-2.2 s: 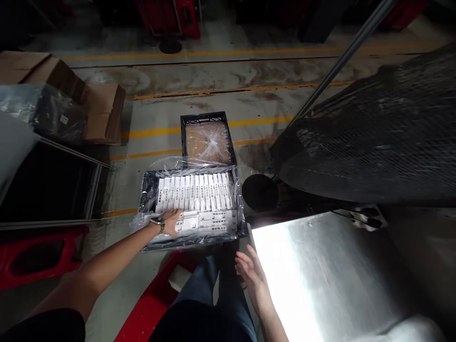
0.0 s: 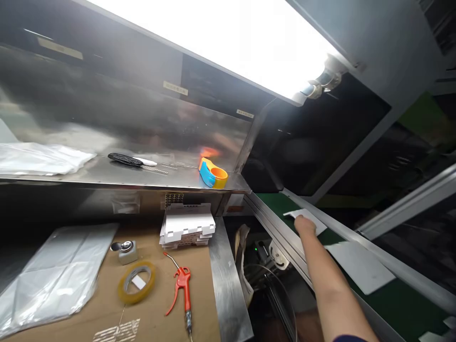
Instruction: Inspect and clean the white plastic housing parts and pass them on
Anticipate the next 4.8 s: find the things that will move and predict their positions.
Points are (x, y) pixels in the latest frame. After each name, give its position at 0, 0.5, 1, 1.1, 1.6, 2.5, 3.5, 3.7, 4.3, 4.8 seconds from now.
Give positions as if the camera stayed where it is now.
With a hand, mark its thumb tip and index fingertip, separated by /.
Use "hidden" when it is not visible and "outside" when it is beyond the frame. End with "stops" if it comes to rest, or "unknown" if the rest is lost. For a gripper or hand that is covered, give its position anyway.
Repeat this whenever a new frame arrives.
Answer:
white plastic housing cover: (306, 220) (224, 266) outside outside outside outside outside outside outside outside
small white sponge block: (138, 282) (138, 282) (138, 282) (138, 282) (138, 282) hidden hidden (164, 257) (152, 261) (170, 253)
right hand: (293, 218)/(299, 217) (276, 303)/(268, 274) outside outside outside (91, 324)/(85, 301) (140, 262)/(145, 264) (143, 259)/(146, 259) (100, 267)/(104, 274) (129, 255)/(135, 255)

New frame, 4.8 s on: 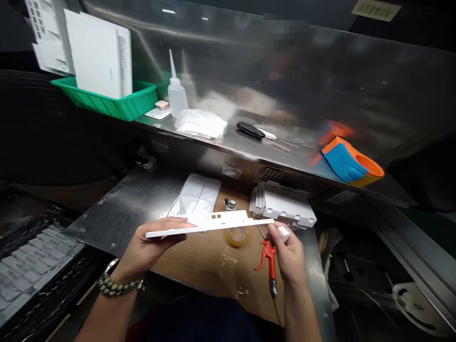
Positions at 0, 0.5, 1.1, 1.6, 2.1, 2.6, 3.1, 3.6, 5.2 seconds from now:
white plastic housing cover: (210, 224) (218, 227) (210, 220) (207, 217) (210, 216) (207, 214) (190, 218) (186, 229) (200, 257)
small white sponge block: (283, 233) (276, 238) (272, 224) (263, 229) (252, 234) (239, 240) (254, 229) (252, 222) (210, 221)
left hand: (187, 234)/(191, 228) (189, 241)/(196, 236) (174, 207)/(194, 198) (197, 213)/(212, 198) (197, 221)/(212, 197) (186, 219)/(201, 197) (153, 230)/(168, 203) (140, 244)/(160, 208) (204, 262)/(203, 220)
right hand: (269, 227)/(265, 226) (270, 220)/(261, 219) (259, 221)/(262, 215) (195, 272)/(187, 262) (197, 269)/(188, 266) (240, 245)/(239, 237) (258, 236)/(254, 227) (255, 226)/(251, 221) (216, 228)/(212, 221)

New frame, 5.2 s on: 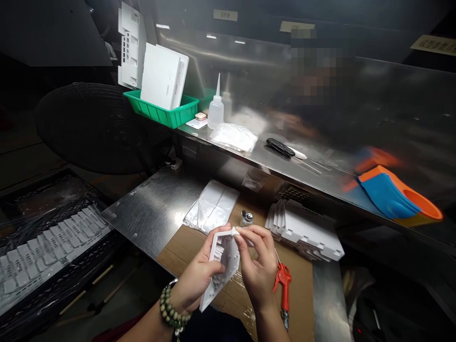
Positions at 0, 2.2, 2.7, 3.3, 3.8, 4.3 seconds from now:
white plastic housing cover: (222, 266) hidden hidden (204, 283) (252, 287) (266, 300)
small white sponge block: (234, 231) (253, 249) (253, 249) (253, 249) hidden hidden
red air blow gun: (283, 279) (176, 304) (197, 292) (272, 276) stops
right hand: (242, 240)/(239, 232) (170, 328)/(182, 310) (192, 305)/(200, 297) (281, 277)/(286, 279) (281, 304)/(270, 292) (299, 331)/(295, 316)

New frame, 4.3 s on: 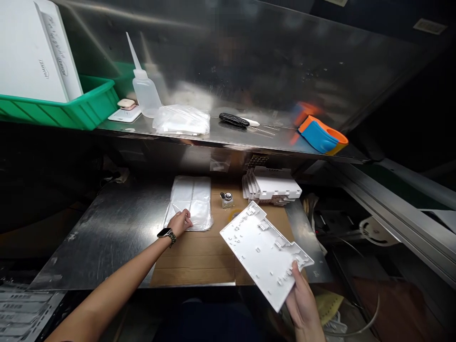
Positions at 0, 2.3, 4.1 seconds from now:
left hand: (195, 219)/(193, 216) (200, 209)/(204, 197) unknown

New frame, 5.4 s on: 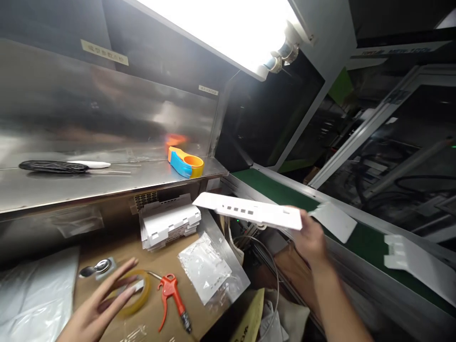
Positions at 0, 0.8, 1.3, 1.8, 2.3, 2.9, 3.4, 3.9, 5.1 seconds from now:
white plastic housing cover: (248, 210) outside outside hidden hidden hidden hidden hidden hidden
small white sponge block: (137, 286) hidden hidden (126, 295) (120, 283) outside outside hidden (142, 284)
right hand: (286, 223)/(280, 211) (115, 321)/(94, 310) (120, 318)/(106, 303) (107, 305)/(108, 295) (87, 301)/(94, 291) outside outside unknown

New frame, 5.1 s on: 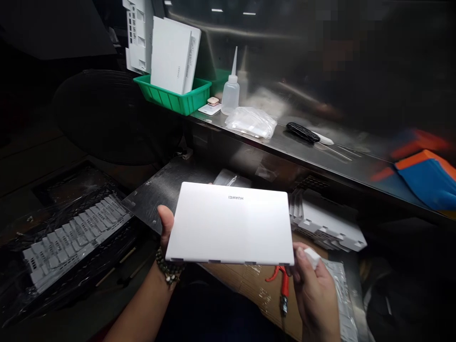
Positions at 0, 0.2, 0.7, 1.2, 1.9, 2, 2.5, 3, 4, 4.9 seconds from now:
white plastic housing cover: (232, 224) (231, 225) (242, 226) (241, 227) (240, 234) (238, 234) (255, 232) (264, 217) (200, 201) (231, 212)
small white sponge block: (311, 257) (308, 258) (310, 266) (308, 266) (309, 270) (309, 269) (322, 257) (333, 258) (262, 207) (208, 251)
left hand: (164, 201)/(208, 191) (174, 202)/(207, 191) (220, 225)/(214, 202) (216, 207)/(214, 199) (206, 211)/(214, 205) (213, 224)/(214, 217) (236, 237)/(240, 233) (211, 197)/(234, 195) (182, 203)/(190, 194) (223, 217)/(221, 188)
right hand: (298, 249)/(291, 244) (295, 249)/(283, 242) (291, 255)/(286, 248) (290, 255)/(285, 248) (289, 259)/(285, 251) (294, 257)/(291, 247) (316, 241)/(300, 236) (317, 247)/(316, 258) (263, 205)/(266, 205) (222, 257)/(215, 249)

